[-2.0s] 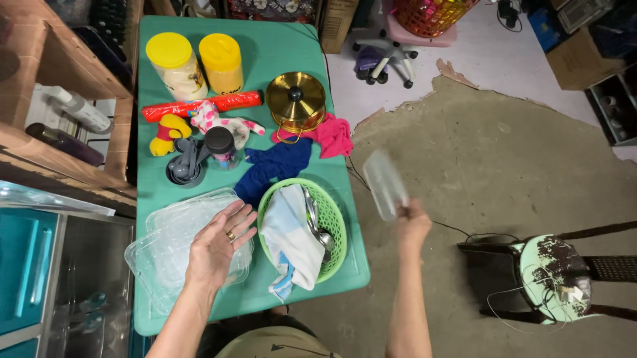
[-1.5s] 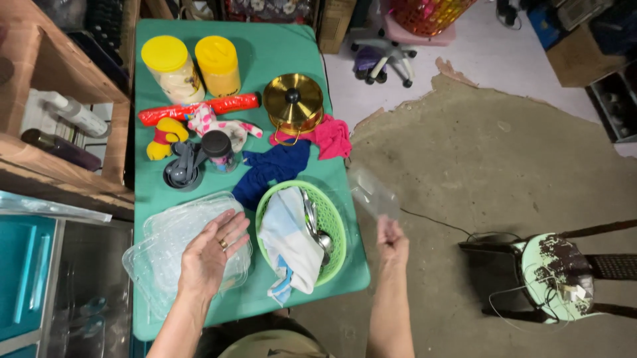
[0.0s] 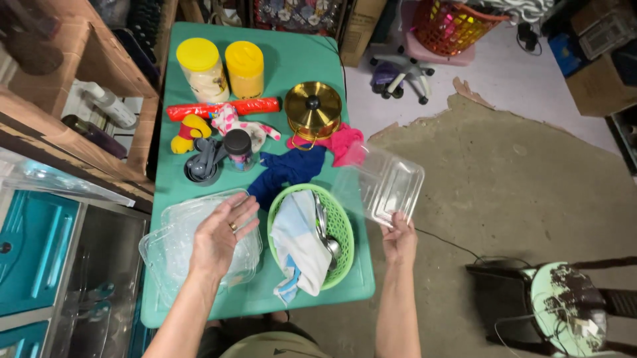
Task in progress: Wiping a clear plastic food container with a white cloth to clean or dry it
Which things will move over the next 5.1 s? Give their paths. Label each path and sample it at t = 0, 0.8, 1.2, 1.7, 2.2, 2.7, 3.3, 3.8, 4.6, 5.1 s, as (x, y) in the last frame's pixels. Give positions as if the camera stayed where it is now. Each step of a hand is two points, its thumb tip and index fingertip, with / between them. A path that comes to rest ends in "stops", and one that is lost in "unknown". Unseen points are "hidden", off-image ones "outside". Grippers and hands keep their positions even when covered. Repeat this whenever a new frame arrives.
clear plastic compartment container: (379, 183) (204, 217) (195, 230) (208, 207) (240, 224) (213, 215) (218, 214) (227, 220) (205, 210) (226, 208)
white and light blue cloth: (300, 244) (288, 247) (304, 242) (231, 237) (246, 227) (255, 234) (253, 224) (289, 241) (226, 266) (220, 274)
left hand: (224, 205)/(243, 194) (166, 245)/(177, 220) (162, 249)/(164, 218) (179, 224)/(194, 190) (192, 239)/(234, 216) (180, 237)/(193, 192) (176, 243)/(200, 200) (159, 224)/(189, 198) (116, 253)/(184, 187) (144, 237)/(220, 201)
right hand: (399, 217)/(397, 214) (281, 261)/(299, 224) (338, 219)/(340, 207) (245, 254)/(256, 222) (203, 235)/(227, 186) (240, 210)/(269, 182) (216, 229)/(242, 184) (301, 204)/(295, 194) (214, 299)/(214, 264) (196, 273)/(200, 224)

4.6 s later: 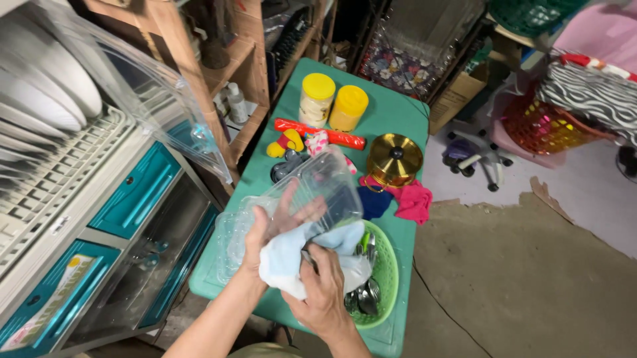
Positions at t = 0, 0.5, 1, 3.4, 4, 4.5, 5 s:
clear plastic compartment container: (314, 204) (321, 209) (310, 215) (354, 245) (342, 251) (324, 242) (316, 236)
white and light blue cloth: (309, 257) (312, 258) (316, 255) hidden hidden (374, 291) (357, 275)
left hand: (251, 210)/(299, 180) (257, 207)/(316, 202) (257, 209)/(306, 195) (268, 222)/(276, 215) (268, 223)/(276, 214) (250, 225)/(257, 213) (252, 219)/(276, 192)
right hand: (286, 281)/(300, 251) (290, 251)/(305, 213) (325, 207)/(343, 192) unknown

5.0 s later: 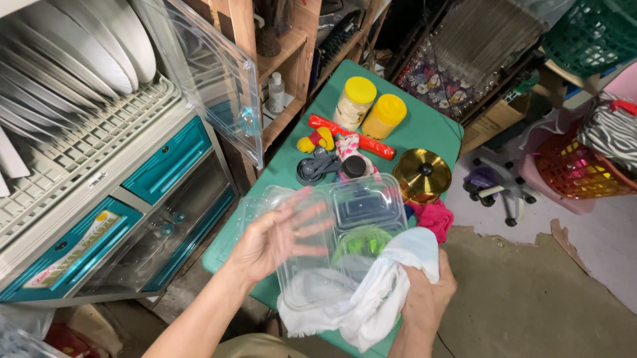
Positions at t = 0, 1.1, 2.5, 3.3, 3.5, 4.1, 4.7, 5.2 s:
clear plastic compartment container: (341, 242) (349, 218) (304, 266) (315, 245) (311, 248) (308, 257) (300, 233) (312, 234)
white and light blue cloth: (373, 288) (349, 240) (356, 247) (349, 235) (341, 226) (338, 235) (346, 223) (364, 254)
left hand: (287, 213)/(311, 191) (298, 229)/(329, 199) (286, 226)/(318, 204) (293, 216)/(317, 192) (288, 214)/(314, 192) (266, 212)/(314, 201) (265, 204)/(294, 183) (226, 197)/(286, 183)
right hand: (404, 260)/(416, 241) (336, 230)/(353, 203) (371, 231)/(375, 216) (314, 236)/(337, 210) (310, 232)/(333, 202) (284, 242)/(306, 209) (323, 223)/(360, 201) (369, 241)/(380, 225)

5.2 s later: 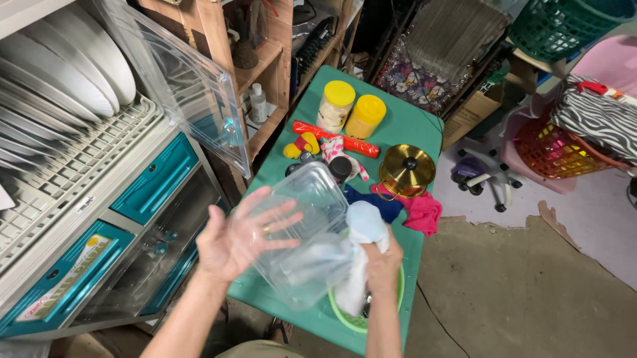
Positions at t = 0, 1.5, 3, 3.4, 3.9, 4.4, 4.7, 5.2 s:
clear plastic compartment container: (302, 235) (293, 234) (304, 241) (300, 255) (299, 251) (304, 224) (307, 213) (305, 223)
white and light blue cloth: (356, 251) (335, 242) (341, 242) (339, 242) (328, 240) (356, 233) (315, 250) (330, 227)
left hand: (211, 206)/(270, 187) (245, 208)/(287, 194) (267, 217)/(302, 201) (295, 262)/(311, 214) (291, 261)/(304, 211) (254, 209)/(293, 189) (252, 196)/(298, 185) (274, 206)/(300, 193)
right hand: (360, 237)/(369, 221) (323, 242)/(326, 208) (324, 245)/(327, 211) (336, 235)/(339, 213) (330, 239)/(331, 212) (369, 233)/(373, 208) (279, 261)/(279, 227) (312, 226)/(315, 192)

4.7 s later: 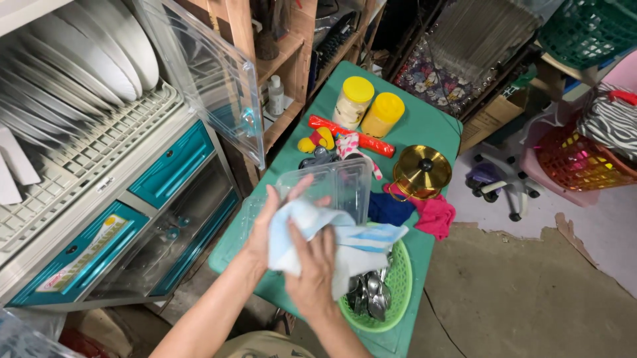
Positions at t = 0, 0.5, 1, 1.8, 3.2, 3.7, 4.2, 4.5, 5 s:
clear plastic compartment container: (320, 207) (318, 217) (314, 201) (381, 178) (321, 187) (329, 213) (309, 209) (345, 215) (312, 201)
white and light blue cloth: (326, 244) (342, 222) (335, 245) (360, 245) (348, 272) (342, 250) (347, 251) (328, 231) (351, 251)
left hand: (267, 186)/(313, 178) (288, 197)/(314, 186) (267, 169)/(299, 160) (334, 241)/(333, 234) (294, 209)/(314, 190) (306, 224)/(325, 210) (303, 230)/(302, 184) (308, 255)/(325, 229) (294, 236)/(295, 181)
right hand: (290, 252)/(293, 219) (324, 221)/(330, 186) (314, 263)/(337, 228) (379, 222)/(375, 216) (348, 246)/(355, 234) (343, 223)/(352, 213) (347, 244)/(353, 225) (315, 233)/(331, 200) (373, 216)/(373, 209)

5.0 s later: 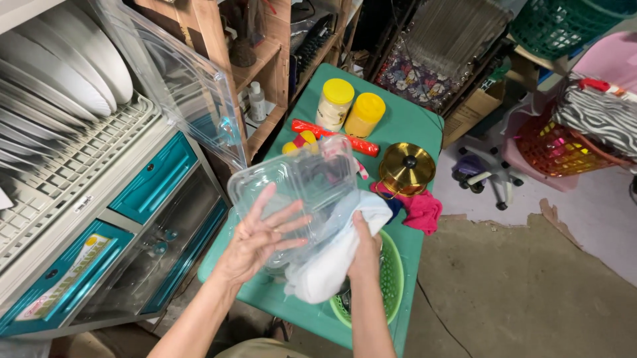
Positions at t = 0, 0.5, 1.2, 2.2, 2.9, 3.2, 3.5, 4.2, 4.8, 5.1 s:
clear plastic compartment container: (295, 202) (290, 236) (296, 221) (298, 237) (278, 227) (289, 234) (304, 244) (291, 224) (311, 239) (313, 237)
white and light blue cloth: (338, 249) (355, 240) (317, 273) (334, 257) (340, 296) (357, 256) (301, 253) (328, 273) (364, 253) (362, 241)
left hand: (277, 238)/(275, 184) (250, 222)/(291, 208) (281, 221)/(297, 202) (283, 234)/(300, 212) (257, 223)/(274, 200) (268, 233)/(285, 206) (288, 250)/(293, 228) (275, 242)/(286, 199) (259, 216)/(284, 206) (284, 222)/(297, 209)
right hand: (357, 212)/(357, 205) (366, 220)/(369, 205) (322, 238)/(327, 220) (339, 232)/(349, 216) (339, 262)/(341, 250) (369, 236)/(376, 221) (277, 256)/(281, 223) (346, 233)/(351, 225) (368, 226)/(374, 214) (363, 216)/(369, 202)

